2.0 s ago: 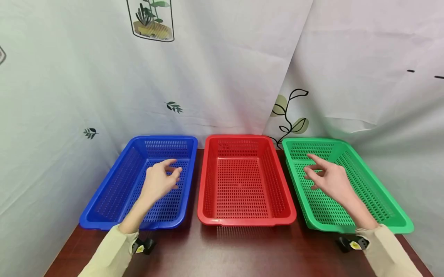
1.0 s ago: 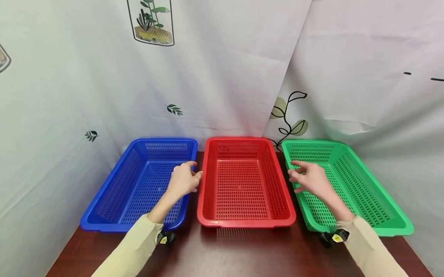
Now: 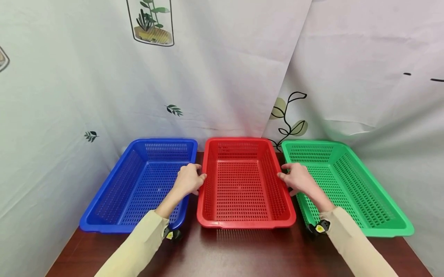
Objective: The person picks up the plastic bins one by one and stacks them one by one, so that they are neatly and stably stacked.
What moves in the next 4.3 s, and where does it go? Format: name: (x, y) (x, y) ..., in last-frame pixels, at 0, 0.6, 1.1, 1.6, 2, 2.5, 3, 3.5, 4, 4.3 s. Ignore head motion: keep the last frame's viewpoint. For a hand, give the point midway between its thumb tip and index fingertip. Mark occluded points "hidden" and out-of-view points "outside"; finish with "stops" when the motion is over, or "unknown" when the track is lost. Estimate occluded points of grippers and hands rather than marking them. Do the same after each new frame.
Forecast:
red plastic basket: (242, 183) (242, 183) (242, 184) (243, 184) (243, 184) (245, 183) (243, 180) (237, 175) (227, 171) (219, 170)
left hand: (200, 171) (200, 177) (200, 177) (199, 176) (200, 176) (200, 175) (197, 170) (190, 163) (178, 160) (170, 159)
right hand: (278, 171) (278, 177) (278, 178) (279, 180) (281, 180) (284, 179) (286, 176) (280, 170) (270, 165) (262, 163)

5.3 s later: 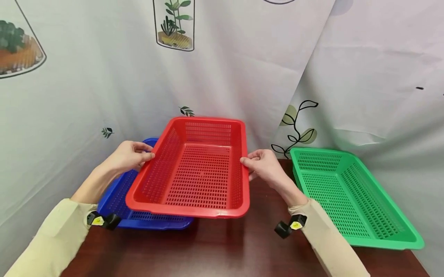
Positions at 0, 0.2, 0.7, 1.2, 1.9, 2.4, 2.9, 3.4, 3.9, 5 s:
red plastic basket: (198, 167) (192, 167) (177, 166) (167, 165) (159, 168) (160, 183) (160, 183) (161, 184) (161, 183) (185, 186)
blue plastic basket: (123, 195) (123, 195) (123, 195) (123, 195) (123, 195) (123, 195) (123, 195) (146, 230) (146, 230) (177, 233)
left hand: (148, 154) (140, 154) (126, 154) (114, 151) (108, 156) (107, 162) (111, 173) (113, 174) (113, 174) (139, 177)
right hand: (240, 162) (232, 161) (217, 162) (205, 160) (196, 164) (196, 169) (199, 176) (196, 176) (196, 176) (221, 178)

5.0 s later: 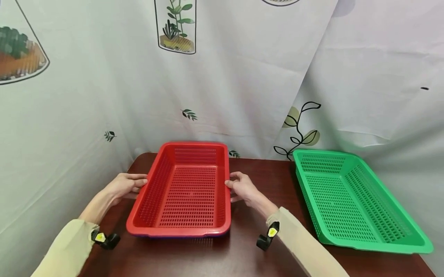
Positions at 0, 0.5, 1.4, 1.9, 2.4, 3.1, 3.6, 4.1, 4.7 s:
red plastic basket: (187, 189) (203, 190) (224, 189) (229, 189) stops
blue plastic basket: (180, 237) (200, 238) (225, 236) (230, 236) (231, 235) (239, 236) (239, 236) hidden hidden
left hand: (141, 180) (158, 181) (181, 180) (186, 180) (185, 178) (230, 164) (267, 173) (288, 180) (302, 188)
right hand: (223, 180) (239, 182) (260, 182) (265, 182) (270, 182) (311, 174) (340, 176) (364, 179) (388, 185)

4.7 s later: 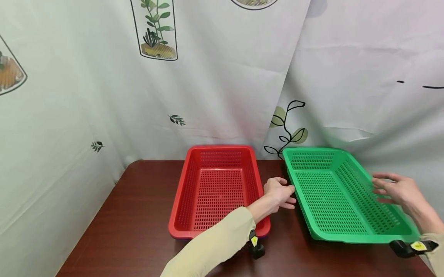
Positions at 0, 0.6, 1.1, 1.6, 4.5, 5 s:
left hand: (291, 186) (294, 188) (297, 188) (299, 192) (292, 186) (288, 181)
right hand: (374, 178) (388, 182) (389, 184) (388, 186) (392, 189) (386, 187)

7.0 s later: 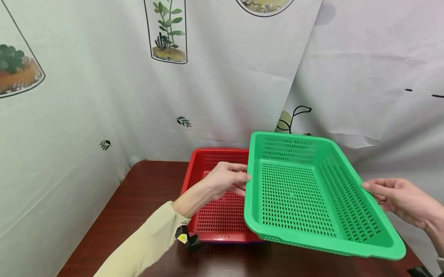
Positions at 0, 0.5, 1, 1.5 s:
green plastic basket: (305, 193) (288, 190) (271, 187) (256, 184)
left hand: (250, 174) (234, 173) (217, 171) (203, 171)
right hand: (363, 192) (344, 189) (324, 184) (308, 182)

